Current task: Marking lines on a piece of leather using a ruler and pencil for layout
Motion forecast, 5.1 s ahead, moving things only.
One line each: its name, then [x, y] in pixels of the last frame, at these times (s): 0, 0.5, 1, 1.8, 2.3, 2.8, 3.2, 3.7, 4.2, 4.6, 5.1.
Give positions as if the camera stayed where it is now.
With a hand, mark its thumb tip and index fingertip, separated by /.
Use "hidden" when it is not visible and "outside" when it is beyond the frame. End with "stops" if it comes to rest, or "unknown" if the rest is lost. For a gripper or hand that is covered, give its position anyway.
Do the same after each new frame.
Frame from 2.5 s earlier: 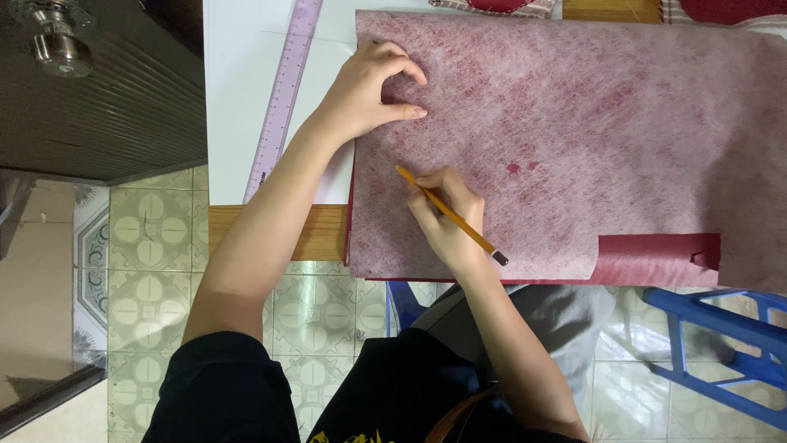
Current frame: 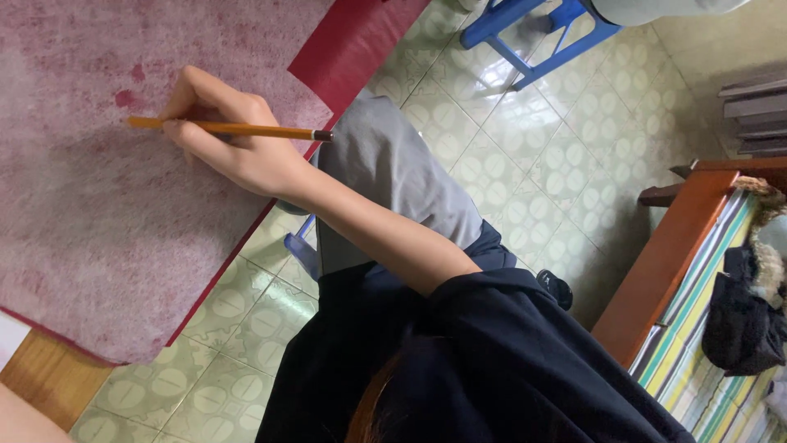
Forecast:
orange pencil: [230, 128] [229, 129] [215, 121] [101, 222] [84, 249] [87, 252] [150, 274] [142, 268] [90, 256] [88, 263] [80, 273]
right hand: [170, 125]/[181, 131] [167, 123]/[183, 134] [149, 114]/[157, 113] [58, 213]/[39, 238] [41, 243]/[28, 271] [55, 250]/[35, 270] [126, 262]/[97, 282] [105, 272]/[90, 263] [41, 271]/[22, 262] [32, 271]/[32, 275] [25, 283]/[13, 287]

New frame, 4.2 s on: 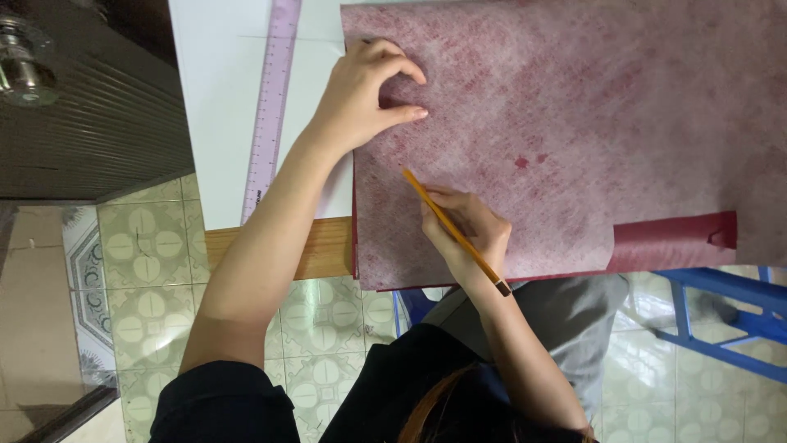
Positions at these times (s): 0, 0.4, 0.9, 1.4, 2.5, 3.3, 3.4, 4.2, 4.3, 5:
orange pencil: [457, 231] [450, 232] [439, 231] [496, 243] [581, 251] [483, 271] [473, 244] [464, 244] [508, 251] [464, 204]
right hand: [424, 211]/[432, 204] [421, 207]/[421, 211] [410, 208]/[407, 206] [464, 216]/[461, 214] [554, 218]/[556, 219] [457, 247]/[451, 233] [441, 220]/[434, 209] [420, 212]/[424, 210] [465, 217]/[466, 213] [404, 182]/[416, 195]

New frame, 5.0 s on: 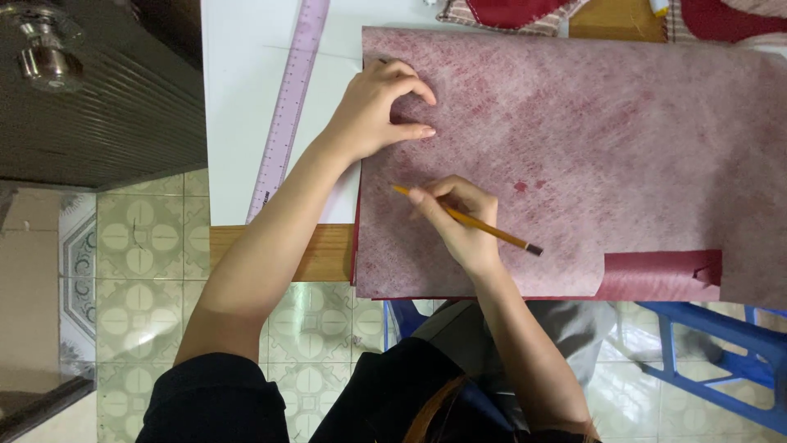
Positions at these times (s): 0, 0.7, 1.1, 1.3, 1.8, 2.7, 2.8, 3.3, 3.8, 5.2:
orange pencil: [467, 219] [478, 219] [562, 244] [617, 247] [624, 256] [524, 214] [502, 210] [510, 213] stops
left hand: [433, 136]/[431, 105] [434, 135]/[430, 104] [432, 135]/[431, 103] [432, 134]/[431, 104] [433, 132]/[433, 101] [433, 139]/[432, 107] [434, 142]/[431, 110] [421, 92]/[420, 94] [422, 81]/[390, 105] [427, 79]/[415, 109]
right hand: [412, 193]/[422, 207] [440, 189]/[422, 231] [554, 222]/[520, 266] [636, 222]/[557, 222] [626, 217]/[570, 233] [454, 200]/[469, 192] [436, 192]/[448, 190] [445, 188]/[458, 194] [450, 189]/[462, 196] [521, 189]/[464, 205]

